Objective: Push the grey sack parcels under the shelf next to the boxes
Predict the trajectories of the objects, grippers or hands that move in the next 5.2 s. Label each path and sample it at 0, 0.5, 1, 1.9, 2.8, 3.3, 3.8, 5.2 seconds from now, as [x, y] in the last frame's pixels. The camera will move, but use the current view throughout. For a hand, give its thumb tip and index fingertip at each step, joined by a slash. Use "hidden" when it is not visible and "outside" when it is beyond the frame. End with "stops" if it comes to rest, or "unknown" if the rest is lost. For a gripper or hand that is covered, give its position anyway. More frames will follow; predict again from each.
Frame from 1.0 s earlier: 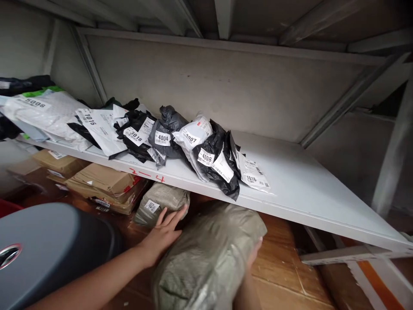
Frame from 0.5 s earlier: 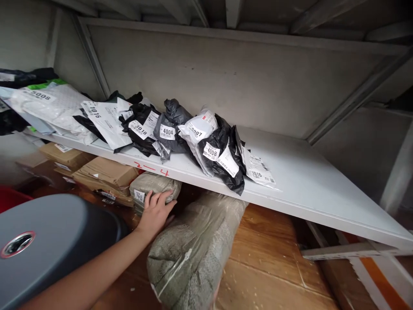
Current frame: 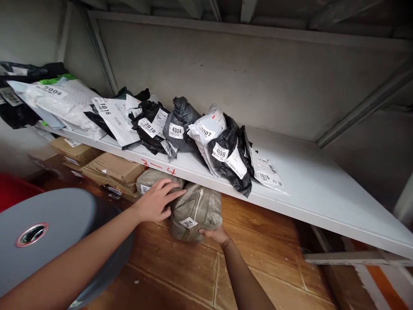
large grey woven sack parcel: [196, 213] [198, 211] [197, 207] [197, 201] [201, 207] [206, 208] [203, 207] [201, 204]
small grey woven sack parcel: [157, 185] [156, 189] [157, 185] [157, 188] [161, 193] [167, 196] [167, 191] [173, 190]
left hand: [171, 205]/[185, 191] [181, 210]/[186, 191] [177, 206]/[181, 192] [173, 195]/[161, 177] [182, 199]/[175, 179] [186, 201]/[183, 182] [177, 201]/[180, 189] [194, 209]/[197, 198]
right hand: [200, 230]/[202, 213] [197, 226]/[202, 212] [193, 221]/[209, 200] [188, 203]/[221, 197] [202, 220]/[221, 208] [201, 220]/[230, 206] [191, 224]/[198, 211] [218, 187]/[214, 185]

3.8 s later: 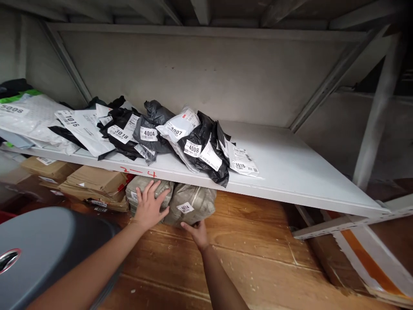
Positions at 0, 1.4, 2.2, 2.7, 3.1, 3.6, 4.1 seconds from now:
left hand: [164, 203]/[166, 190] [181, 208]/[182, 196] [186, 210]/[189, 197] [185, 222]/[190, 212] [183, 225]/[187, 210] [176, 203]/[179, 212] [173, 210]/[188, 213]
right hand: [182, 223]/[189, 210] [203, 183]/[201, 181] [212, 193]/[213, 189] [218, 198]/[217, 196] [224, 204]/[220, 199] [194, 206]/[217, 197] [182, 211]/[196, 192]

